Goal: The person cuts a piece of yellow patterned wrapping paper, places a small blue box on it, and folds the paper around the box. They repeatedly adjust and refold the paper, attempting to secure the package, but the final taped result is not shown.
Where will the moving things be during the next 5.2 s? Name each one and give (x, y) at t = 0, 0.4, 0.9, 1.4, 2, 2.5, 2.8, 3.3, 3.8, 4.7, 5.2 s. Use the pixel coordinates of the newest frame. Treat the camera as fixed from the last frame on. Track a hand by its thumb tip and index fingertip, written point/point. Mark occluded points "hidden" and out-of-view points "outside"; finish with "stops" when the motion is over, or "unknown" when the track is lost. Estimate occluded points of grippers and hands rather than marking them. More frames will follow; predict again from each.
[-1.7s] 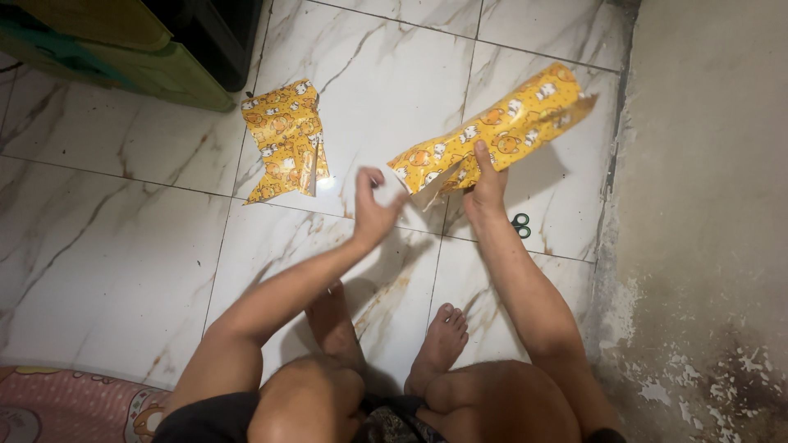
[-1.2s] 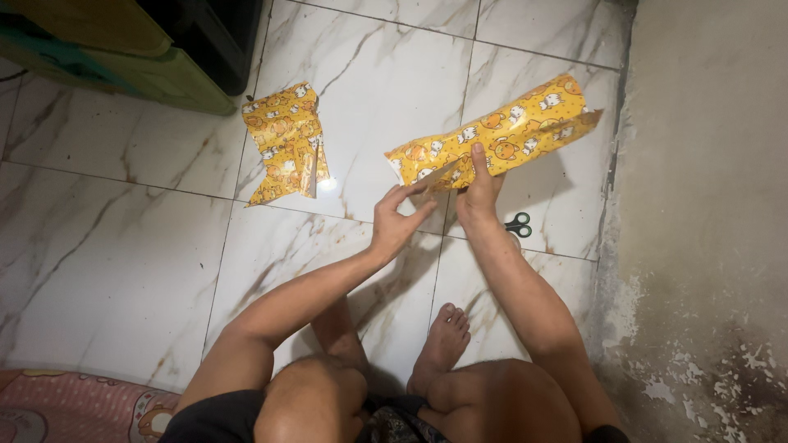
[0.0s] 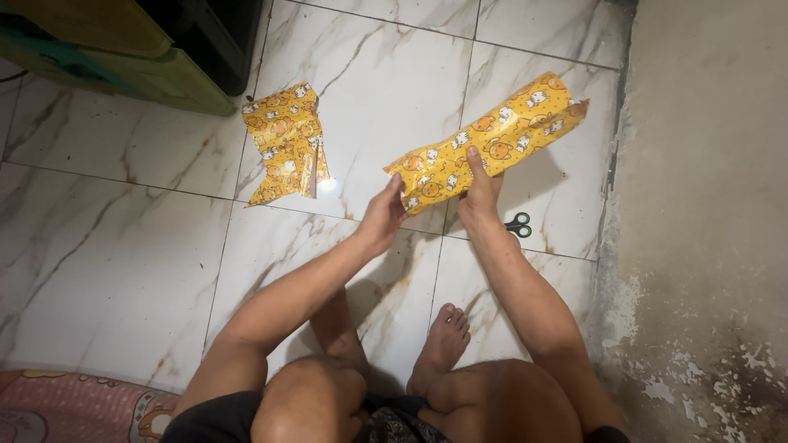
yellow patterned wrapping paper sheet: (485, 145) (484, 146) (472, 148) (475, 148) (477, 146) (471, 147) (468, 148) (469, 145) (429, 166) (417, 173) (422, 171)
left hand: (399, 178)/(415, 182) (397, 180)/(411, 186) (393, 198)/(386, 169) (409, 190)/(413, 183) (409, 199)/(407, 199) (386, 198)/(415, 166) (384, 207)/(405, 179) (382, 219)/(390, 187) (414, 173)/(410, 152) stops
right hand: (470, 151)/(488, 138) (467, 153)/(483, 140) (469, 149)/(468, 139) (472, 144)/(463, 138) (473, 146)/(466, 139) (465, 148)/(459, 139) (461, 151)/(457, 141) (460, 152)/(459, 138) (421, 182)/(423, 154) (409, 202)/(412, 157) (421, 191)/(423, 156)

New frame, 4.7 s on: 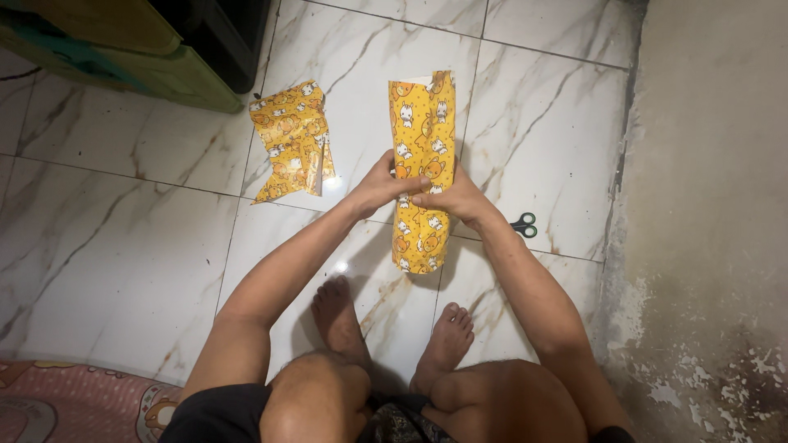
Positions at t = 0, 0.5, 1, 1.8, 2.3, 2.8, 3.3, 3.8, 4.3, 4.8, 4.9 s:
yellow patterned wrapping paper sheet: (422, 172) (427, 171) (431, 172) (430, 168) (446, 201) (432, 169) (431, 168) (434, 165) (432, 171) stops
left hand: (424, 182)/(412, 158) (423, 176)/(416, 157) (418, 172)/(419, 156) (424, 194)/(413, 144) (420, 211)/(418, 153) (426, 182)/(412, 125) (423, 187)/(408, 130) (429, 177)/(400, 117) (419, 175)/(397, 125) stops
right hand: (414, 201)/(417, 156) (426, 190)/(429, 155) (429, 194)/(430, 154) (421, 202)/(458, 141) (417, 204)/(447, 157) (421, 196)/(445, 147) (419, 200)/(448, 147) (421, 193)/(459, 132) (426, 190)/(424, 153) (442, 171)/(424, 166) (451, 168)/(430, 163)

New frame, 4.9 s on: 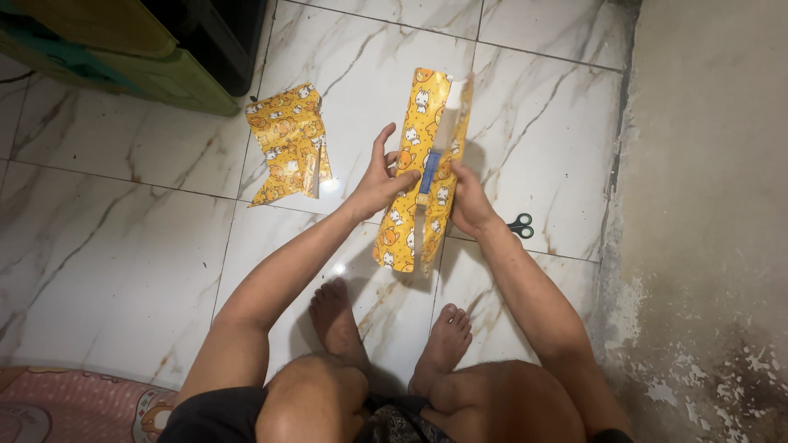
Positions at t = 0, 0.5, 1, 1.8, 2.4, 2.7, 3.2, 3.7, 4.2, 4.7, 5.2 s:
yellow patterned wrapping paper sheet: (426, 174) (423, 165) (426, 174) (433, 168) (434, 170) (433, 171) (427, 173) (428, 173) (424, 177) (423, 179) (413, 207)
small blue box: (430, 174) hidden hidden hidden hidden hidden hidden hidden hidden hidden (413, 193)
left hand: (417, 174)/(391, 127) (413, 172)/(392, 127) (419, 185)/(398, 134) (424, 192)/(419, 143) (424, 191)/(397, 128) (422, 190)/(397, 131) (420, 184)/(393, 133) (417, 181)/(394, 135) (416, 182)/(392, 136) (415, 181)/(394, 141) (421, 201)/(394, 179)
right hand: (448, 168)/(427, 164) (427, 185)/(427, 157) (421, 194)/(423, 165) (426, 200)/(425, 172) (425, 198)/(426, 169) (424, 199)/(425, 163) (422, 196)/(419, 164) (420, 200)/(418, 162) (415, 200)/(415, 166) (420, 194)/(418, 169) (412, 213)/(421, 190)

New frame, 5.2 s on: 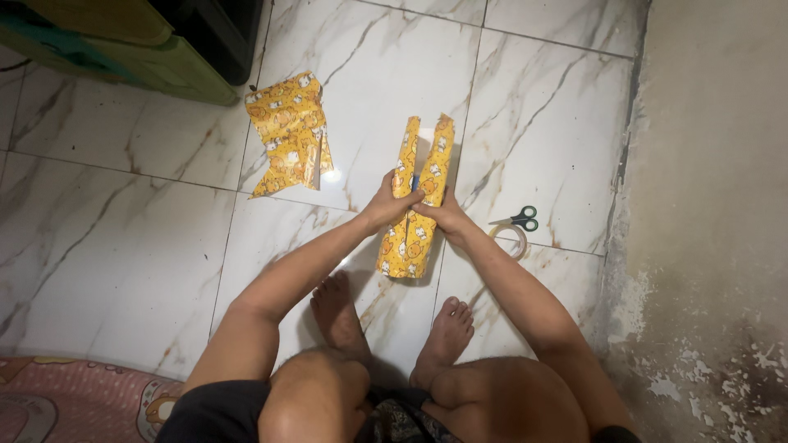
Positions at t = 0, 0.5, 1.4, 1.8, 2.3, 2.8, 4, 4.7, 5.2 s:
yellow patterned wrapping paper sheet: (415, 199) (412, 203) (419, 203) (388, 181) (378, 163) (367, 140) (445, 172) (425, 205) (425, 186)
small blue box: (415, 185) (409, 197) (413, 201) (462, 151) (475, 175) (469, 180) hidden hidden hidden
left hand: (423, 193)/(396, 171) (401, 190)/(391, 177) (372, 185)/(370, 186) (342, 167)/(342, 166) (329, 156)/(332, 156) (334, 137)/(343, 140) (357, 142)/(357, 131) (342, 118)/(342, 106) (328, 131)/(338, 122)
right hand: (414, 206)/(424, 182) (414, 207)/(429, 184) (423, 230)/(422, 173) (443, 175)/(492, 136) (465, 202)/(502, 159) (474, 145)/(494, 126) (519, 139)/(519, 131) (515, 139)/(515, 129) (519, 151)/(522, 140)

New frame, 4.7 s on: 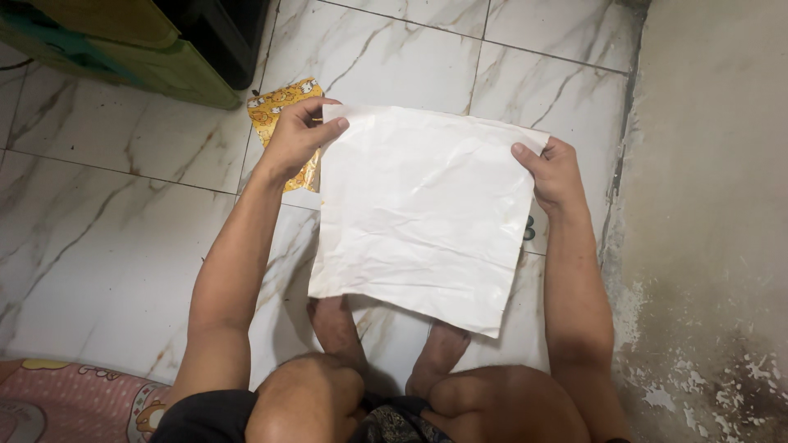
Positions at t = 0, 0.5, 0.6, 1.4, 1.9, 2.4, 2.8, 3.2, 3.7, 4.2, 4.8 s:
yellow patterned wrapping paper sheet: (425, 212) (426, 193) (432, 177) (450, 172) (436, 174) stops
left hand: (345, 124)/(345, 113) (330, 137)/(341, 128) (323, 140)/(339, 133) (416, 162)/(419, 156) (416, 159)/(414, 156) (403, 159)/(400, 155) (402, 155)/(401, 152) (403, 157)/(401, 153) (408, 161)/(407, 151) (427, 167)/(423, 162) (424, 163)/(421, 160)
right hand: (515, 148)/(514, 139) (518, 160)/(521, 149) (521, 165)/(522, 156) (515, 171)/(513, 168) (450, 176)/(457, 151) (453, 177)/(462, 170) (459, 174)/(473, 169) (457, 164)/(459, 162) (447, 166)/(449, 165) (445, 171)/(447, 168) (441, 166)/(443, 166)

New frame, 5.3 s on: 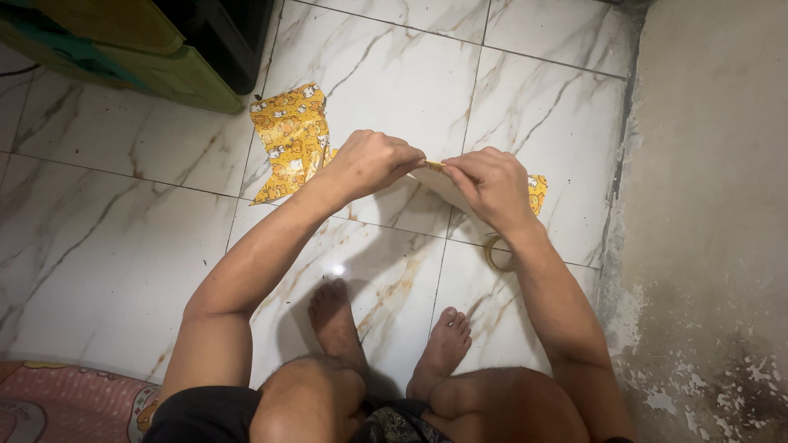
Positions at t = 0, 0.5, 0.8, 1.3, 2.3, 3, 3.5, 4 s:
left hand: (421, 167)/(418, 162) (416, 168)/(416, 161) (411, 161)/(412, 157) (426, 169)/(424, 160) (401, 161)/(400, 159) (414, 169)/(412, 159) (414, 164)/(412, 157) (414, 167)/(409, 163)
right hand: (446, 169)/(447, 165) (452, 168)/(451, 165) (452, 166)/(453, 161) (444, 167)/(443, 163) (441, 178)/(447, 160) (440, 172)/(444, 171) (452, 176)/(463, 168) (456, 172)/(460, 170)

